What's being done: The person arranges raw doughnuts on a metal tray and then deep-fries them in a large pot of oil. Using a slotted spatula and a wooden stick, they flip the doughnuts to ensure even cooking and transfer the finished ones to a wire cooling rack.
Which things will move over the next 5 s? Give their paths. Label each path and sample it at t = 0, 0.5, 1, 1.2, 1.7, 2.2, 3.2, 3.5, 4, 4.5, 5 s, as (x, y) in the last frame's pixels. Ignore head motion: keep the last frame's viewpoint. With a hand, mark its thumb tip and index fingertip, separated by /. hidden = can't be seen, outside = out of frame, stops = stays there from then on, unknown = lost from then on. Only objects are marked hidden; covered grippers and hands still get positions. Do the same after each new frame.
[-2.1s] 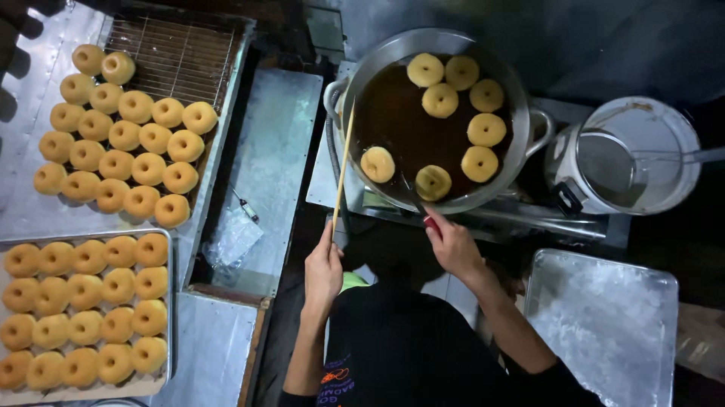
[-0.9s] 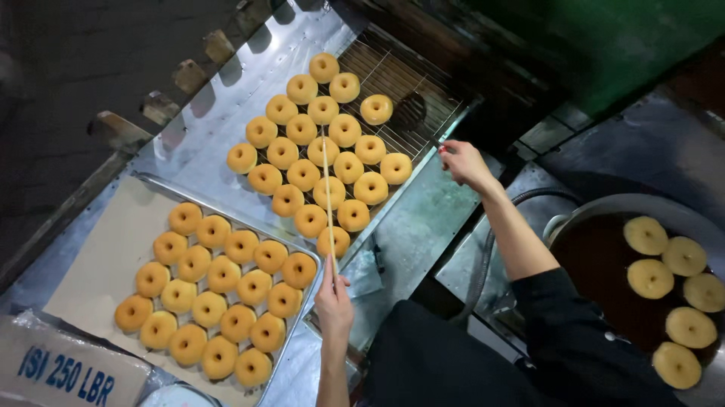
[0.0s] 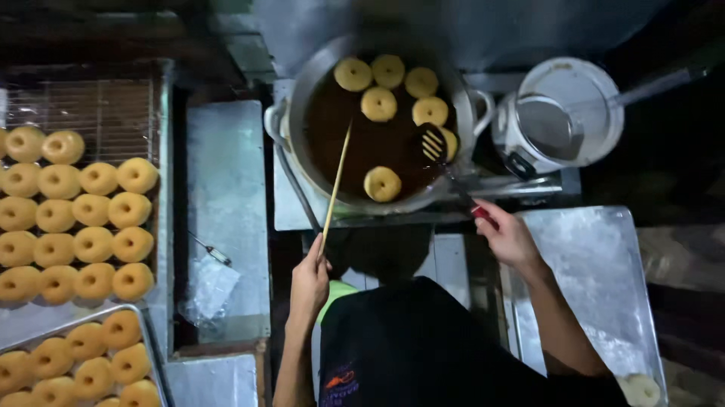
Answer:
wooden stick: (336, 190) (351, 207) (335, 198) (317, 182) (182, 181) (55, 222) (338, 149) (393, 177) (372, 179) (290, 172) (205, 194)
black slotted spatula with red handle: (457, 181) (417, 201) (393, 195) (381, 193) (288, 160) (140, 145) (432, 127) (475, 165) (439, 176) (369, 185) (295, 165)
golden ring doughnut: (382, 183) (376, 192) (348, 179) (335, 179) (235, 144) (94, 146) stops
golden ring doughnut: (445, 144) (445, 144) (445, 144) (445, 144) (445, 144) (445, 144) (445, 144) (445, 144) (401, 140) (328, 166) (253, 147)
left hand: (320, 263)/(321, 237) (337, 283)/(336, 255) (329, 274)/(326, 246) (315, 264)/(311, 238) (216, 268)/(201, 245) (109, 292)/(91, 274) (306, 231)/(310, 202) (357, 243)/(365, 215) (347, 257)/(351, 226) (300, 265)/(292, 240) (232, 271)/(220, 249)
right hand: (477, 221)/(473, 201) (441, 227)/(433, 211) (424, 217)/(413, 203) (416, 218)/(404, 201) (326, 182)/(316, 171) (168, 153)/(166, 148) (440, 173)/(443, 157) (480, 206)/(484, 191) (460, 201)/(453, 190) (394, 216)/(386, 200) (336, 187)/(325, 176)

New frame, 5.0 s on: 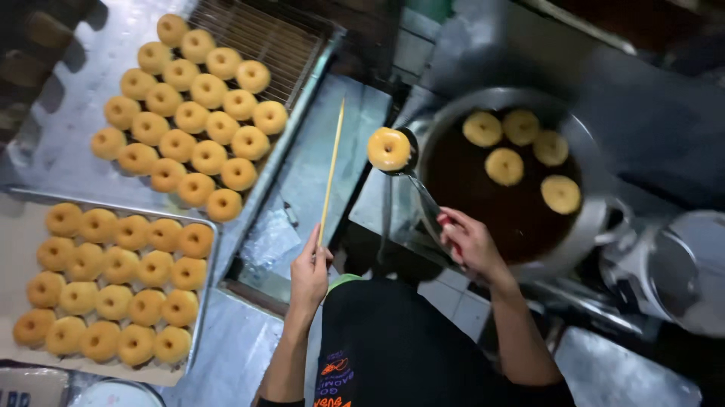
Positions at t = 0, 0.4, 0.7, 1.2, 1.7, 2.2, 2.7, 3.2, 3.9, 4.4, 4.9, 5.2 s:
wooden stick: (332, 172) (232, 153) (221, 150) (320, 132) (511, 217) (508, 223) (439, 188) (373, 160) (154, 103) (172, 107) (166, 113) (182, 100)
black slotted spatula with red handle: (420, 187) (322, 110) (322, 101) (390, 100) (607, 237) (569, 241) (499, 232) (467, 225) (269, 36) (229, 14) outside outside
golden ring doughnut: (389, 149) (286, 88) stops
golden ring doughnut: (561, 193) (561, 193) (561, 193) (561, 193) (561, 193) (540, 190) (460, 187) (436, 188) (248, 20) (200, 11) (191, 3) (196, 5)
left hand: (320, 250)/(318, 225) (241, 229)/(234, 208) (232, 226)/(224, 204) (302, 214)/(303, 190) (449, 268)/(464, 246) (456, 279)/(468, 256) (410, 264)/(414, 238) (362, 246)/(359, 219) (194, 181)/(181, 166) (200, 173)/(188, 159) (197, 183)/(183, 167) (207, 177)/(197, 159)
right hand: (448, 226)/(441, 209) (343, 133)/(339, 124) (336, 118)/(335, 116) (406, 138)/(406, 127) (593, 280)/(604, 265) (575, 272)/(573, 259) (517, 270)/(513, 252) (488, 267)/(484, 247) (291, 59)/(289, 60) (247, 31)/(248, 35) (229, 11)/(228, 16) (244, 10)/(245, 10)

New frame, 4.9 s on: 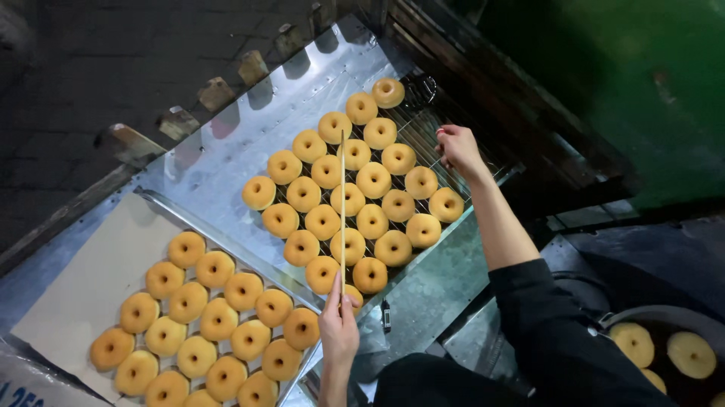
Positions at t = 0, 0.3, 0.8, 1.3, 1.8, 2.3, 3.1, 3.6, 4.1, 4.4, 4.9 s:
wooden stick: (343, 213) (366, 209) (614, 342) outside outside outside (481, 269) (381, 229) (413, 236) (536, 282) outside
black slotted spatula with red handle: (432, 112) (448, 108) outside outside outside outside (562, 318) (470, 183) (469, 173) (673, 291) outside
golden ring doughnut: outside outside outside outside outside (598, 374) (514, 247) (420, 131) (409, 120) stops
left hand: (346, 298)/(337, 272) (360, 298)/(354, 272) (531, 399)/(543, 370) outside outside outside (451, 363)/(454, 332) (375, 317)/(368, 290) (397, 324)/(394, 296) (480, 363)/(486, 333) outside
right hand: (441, 134)/(434, 134) (457, 140)/(454, 135) outside outside outside outside (587, 372)/(576, 347) (475, 203)/(472, 198) (485, 202)/(478, 191) (660, 347)/(663, 327) outside

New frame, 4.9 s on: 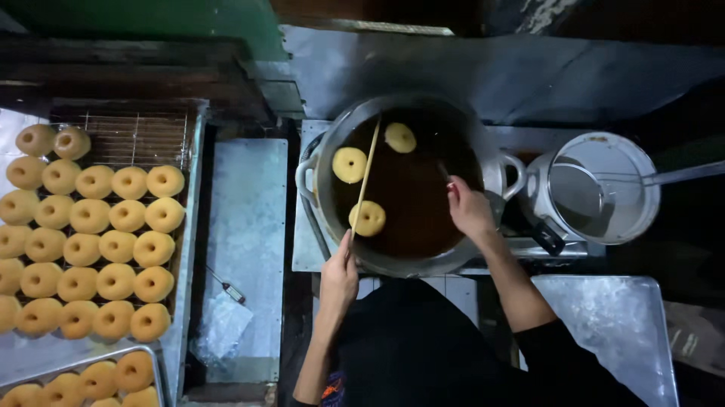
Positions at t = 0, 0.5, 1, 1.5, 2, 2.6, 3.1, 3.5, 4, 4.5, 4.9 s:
wooden stick: (365, 181) (353, 193) (349, 201) (308, 202) (276, 202) (102, 268) (83, 260) (180, 217) (305, 217) (316, 232) (323, 226)
black slotted spatula with red handle: (442, 170) (433, 174) (409, 192) (374, 217) (383, 244) (172, 160) (130, 152) (244, 135) (412, 211) (415, 229) (413, 246)
golden ring doughnut: (400, 137) (400, 137) (373, 161) (337, 196) (343, 224) (151, 141) (110, 149) stops
golden ring doughnut: (349, 165) (349, 165) (349, 165) (349, 165) (349, 165) (349, 165) (349, 165) (349, 165) (349, 165) (366, 224) (365, 239)
left hand: (349, 257)/(350, 231) (348, 269)/(344, 244) (345, 279)/(340, 253) (320, 286)/(311, 260) (294, 285)/(285, 262) (161, 332)/(142, 317) (141, 326)/(122, 312) (210, 301)/(198, 278) (313, 307)/(305, 280) (328, 324)/(319, 297) (332, 319)/(324, 292)
right hand: (452, 192)/(451, 179) (445, 205)/(442, 186) (429, 213)/(424, 202) (400, 247)/(394, 232) (420, 272)/(409, 253) (198, 176)/(198, 169) (161, 162)/(162, 159) (280, 172)/(275, 157) (432, 244)/(428, 227) (441, 265)/(433, 245) (438, 275)/(430, 258)

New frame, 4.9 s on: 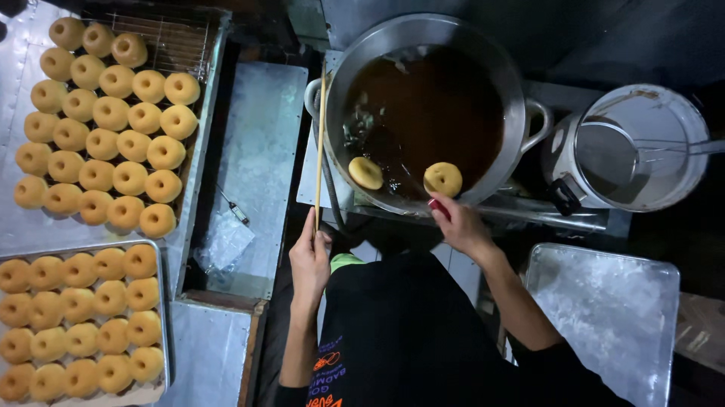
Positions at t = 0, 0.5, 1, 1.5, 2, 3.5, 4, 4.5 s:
wooden stick: (321, 142) (330, 141) (332, 143) (296, 125) (142, 122) (106, 113) (210, 80) (412, 165)
black slotted spatula with red handle: (412, 181) (433, 169) (416, 196) (399, 189) (235, 70) (173, 36) (320, 34) (519, 192)
golden ring doughnut: (366, 172) (395, 159) (379, 175) (367, 162) (208, 48) (161, 51) stops
left hand: (318, 236)/(314, 209) (324, 232)/(321, 205) (325, 234)/(322, 207) (295, 219)/(290, 193) (181, 203)/(169, 183) (144, 189)/(133, 171) (215, 173)/(210, 148) (361, 233)/(373, 206)
right hand: (433, 213)/(428, 196) (454, 214)/(451, 194) (447, 230)/(440, 213) (433, 225)/(426, 209) (268, 89)/(264, 82) (203, 61)/(195, 48) (341, 93)/(340, 69) (519, 239)/(527, 222)

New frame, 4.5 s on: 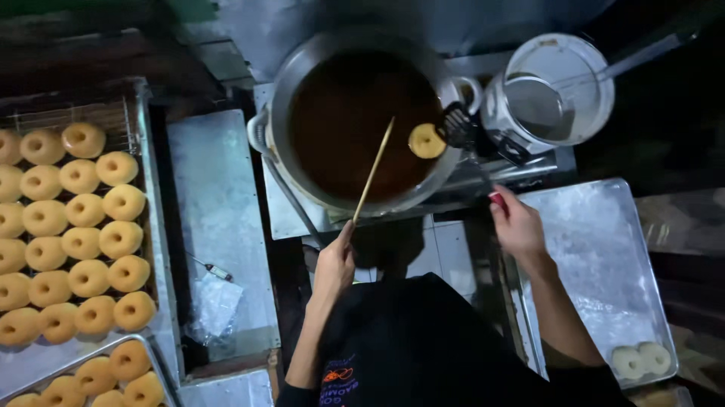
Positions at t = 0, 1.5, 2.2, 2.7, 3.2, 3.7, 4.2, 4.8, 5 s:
wooden stick: (374, 172) (244, 199) (138, 206) (35, 245) (46, 243) (95, 217) (175, 195) (214, 216) (209, 203)
black slotted spatula with red handle: (476, 164) (362, 190) (313, 187) (170, 144) (136, 127) (94, 118) (119, 105) (330, 110) (377, 136)
golden ring doughnut: (427, 140) (319, 176) (263, 167) (130, 132) (93, 136) (103, 131) stops
left hand: (348, 252)/(351, 222) (278, 283)/(263, 260) (182, 278)/(167, 259) (112, 307)/(86, 294) (99, 303)/(82, 286) (139, 285)/(123, 269) (199, 272)/(190, 249) (236, 277)/(225, 260) (250, 253)/(241, 237)
right hand: (491, 206)/(492, 188) (394, 214)/(385, 200) (356, 206)/(344, 193) (198, 158)/(197, 154) (157, 128)/(165, 130) (107, 106)/(127, 115) (132, 89)/(154, 101) (349, 152)/(357, 135) (389, 180)/(395, 177)

